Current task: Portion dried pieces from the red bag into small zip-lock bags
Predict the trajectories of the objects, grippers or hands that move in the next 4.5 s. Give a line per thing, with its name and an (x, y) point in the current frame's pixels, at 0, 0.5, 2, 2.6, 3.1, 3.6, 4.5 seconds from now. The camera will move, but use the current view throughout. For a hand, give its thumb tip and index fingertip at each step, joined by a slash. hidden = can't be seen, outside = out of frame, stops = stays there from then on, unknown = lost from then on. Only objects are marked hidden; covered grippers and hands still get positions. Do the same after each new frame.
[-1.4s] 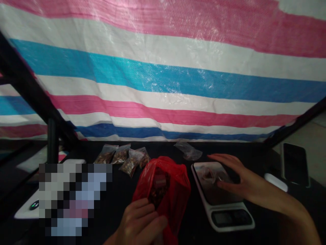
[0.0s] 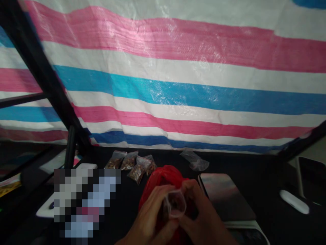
red plastic bag of dried pieces: (163, 187) (163, 187) (163, 187) (163, 187) (163, 196) (174, 206) (171, 197)
small clear zip-lock bag: (175, 206) (168, 202) (174, 202) (176, 208) (182, 151) (160, 165) (160, 165)
left hand: (177, 227)/(177, 192) (163, 195)/(170, 185) (171, 197)/(173, 203) (168, 199)/(170, 203) (171, 218)/(174, 225) (158, 209)/(159, 219) (154, 207)/(159, 198)
right hand: (173, 207)/(180, 201) (173, 190)/(176, 196) (174, 194)/(173, 199) (169, 200)/(170, 207) (173, 147)/(175, 145) (193, 179)/(174, 169) (190, 192)/(180, 178)

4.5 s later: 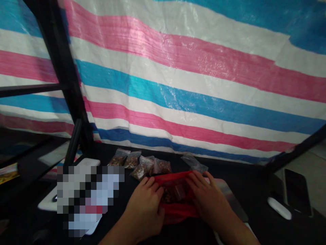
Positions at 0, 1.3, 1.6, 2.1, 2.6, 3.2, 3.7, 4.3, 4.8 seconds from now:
red plastic bag of dried pieces: (177, 197) (182, 190) (182, 190) (179, 194) (179, 192) (184, 193) (184, 193) (180, 192) (181, 190)
small clear zip-lock bag: (199, 168) (170, 186) (172, 195) (154, 189) (156, 193) (157, 186) (158, 192) (156, 185) (152, 181)
small clear plastic scoop cup: (179, 192) hidden hidden (176, 193) hidden hidden hidden (176, 194) (169, 191)
left hand: (159, 207)/(162, 199) (172, 195)/(174, 176) (174, 206)/(177, 183) (159, 186)/(160, 180) (154, 198)/(154, 190) (160, 191)/(160, 185) (171, 197)/(169, 192) (172, 184)/(168, 185) (162, 179)/(160, 179)
right hand: (192, 194)/(182, 181) (181, 194)/(171, 184) (181, 196)/(178, 199) (181, 186)/(181, 181) (193, 192)/(177, 185) (198, 197)/(179, 187) (184, 198)/(174, 189) (177, 196)/(169, 189) (174, 198)/(167, 188)

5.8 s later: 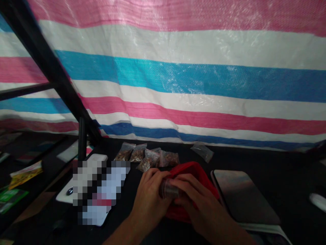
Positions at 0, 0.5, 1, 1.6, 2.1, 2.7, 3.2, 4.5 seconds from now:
red plastic bag of dried pieces: (186, 192) (186, 192) (186, 192) (190, 189) (187, 188) (182, 198) (188, 192) (173, 200)
small clear zip-lock bag: (164, 189) (167, 191) (161, 184) (158, 201) (159, 191) (146, 186) (163, 171) (148, 174)
small clear plastic scoop cup: (172, 190) (174, 192) (181, 182) (183, 182) (184, 182) (186, 185) (188, 178) (172, 199)
left hand: (165, 188)/(171, 177) (169, 191)/(174, 183) (167, 178)/(167, 179) (163, 199)/(159, 199) (171, 189)/(166, 188) (161, 183)/(153, 180) (171, 181)/(171, 174) (159, 172)/(156, 170)
right hand: (178, 196)/(166, 185) (177, 197)/(168, 185) (188, 179)/(180, 176) (197, 178)/(184, 165) (196, 188)/(179, 174) (202, 195)/(180, 181) (201, 183)/(184, 172) (178, 205)/(164, 196)

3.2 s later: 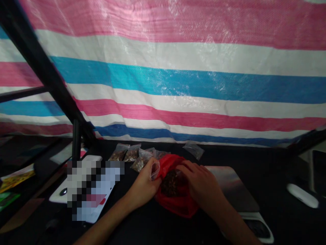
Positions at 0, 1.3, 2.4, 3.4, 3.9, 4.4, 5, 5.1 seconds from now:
red plastic bag of dried pieces: (176, 186) (163, 194) (165, 198) (165, 198) (164, 195) (167, 187) (166, 188) (165, 189)
small clear zip-lock bag: (154, 169) (141, 172) (156, 183) (154, 175) (138, 167) (137, 168) (141, 169) (141, 170)
small clear plastic scoop cup: (179, 175) (163, 195) (164, 181) (171, 171) (173, 180) (179, 178) (174, 178) (174, 179)
left hand: (162, 178)/(161, 171) (151, 170)/(148, 168) (161, 186)/(167, 171) (161, 174)/(160, 174) (149, 168)/(142, 170) (151, 170)/(145, 164) (157, 176)/(153, 163) (157, 175)/(152, 163)
right hand: (190, 178)/(175, 169) (168, 200)/(155, 193) (169, 184)/(160, 179) (175, 176)/(168, 168) (183, 183)/(169, 178) (189, 184)/(176, 175) (180, 184)/(170, 175) (179, 185)/(170, 175)

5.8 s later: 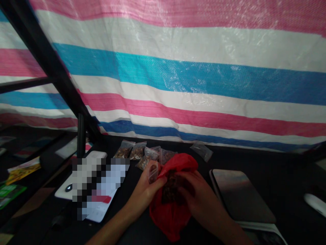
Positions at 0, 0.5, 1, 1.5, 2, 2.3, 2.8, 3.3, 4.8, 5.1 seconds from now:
red plastic bag of dried pieces: (172, 195) (175, 197) (175, 197) (175, 197) (171, 196) (172, 193) (180, 194) stops
small clear zip-lock bag: (153, 173) (159, 179) (163, 187) (153, 178) (149, 173) (151, 170) (162, 184) (159, 182) (162, 188) (163, 185)
small clear plastic scoop cup: (176, 182) (178, 177) (173, 185) (183, 180) (176, 188) (175, 184) (175, 180) (181, 175) (178, 185) (179, 184)
left hand: (169, 175)/(164, 171) (171, 179)/(168, 182) (177, 192)/(175, 187) (169, 175)/(161, 176) (163, 174)/(162, 171) (165, 170)/(160, 172) (175, 184)/(170, 183) (175, 181)/(167, 181) (171, 183)/(169, 186) (177, 186)/(170, 184)
right hand: (183, 185)/(172, 176) (184, 185)/(176, 173) (182, 191)/(172, 180) (190, 184)/(180, 177) (184, 192)/(174, 185) (184, 188)/(176, 182) (184, 185)/(177, 177) (187, 180)/(182, 172) (179, 189)/(173, 179) (177, 191)/(172, 179)

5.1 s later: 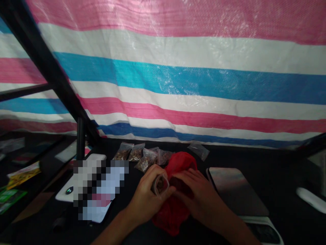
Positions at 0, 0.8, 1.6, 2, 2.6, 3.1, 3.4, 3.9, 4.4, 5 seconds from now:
small clear zip-lock bag: (160, 184) (167, 186) (162, 192) (170, 190) (238, 185) (237, 186) (235, 183) (235, 185) (238, 184) (235, 186)
small clear plastic scoop cup: (177, 184) (171, 183) hidden hidden (191, 184) stops
left hand: (174, 186)/(168, 184) (176, 188)/(173, 175) (151, 177)/(170, 166) (169, 195)/(178, 163) (147, 173)/(152, 164) (148, 169)/(154, 167) (152, 173)/(158, 174) (193, 181)/(194, 181) (199, 180)/(199, 183) (176, 169)/(177, 173)
right hand: (175, 191)/(170, 179) (183, 189)/(170, 178) (164, 206)/(158, 184) (163, 209)/(162, 184) (237, 187)/(227, 174) (257, 184)/(249, 180) (251, 183)/(244, 178) (252, 182)/(245, 178) (254, 182)/(246, 180) (235, 188)/(231, 171)

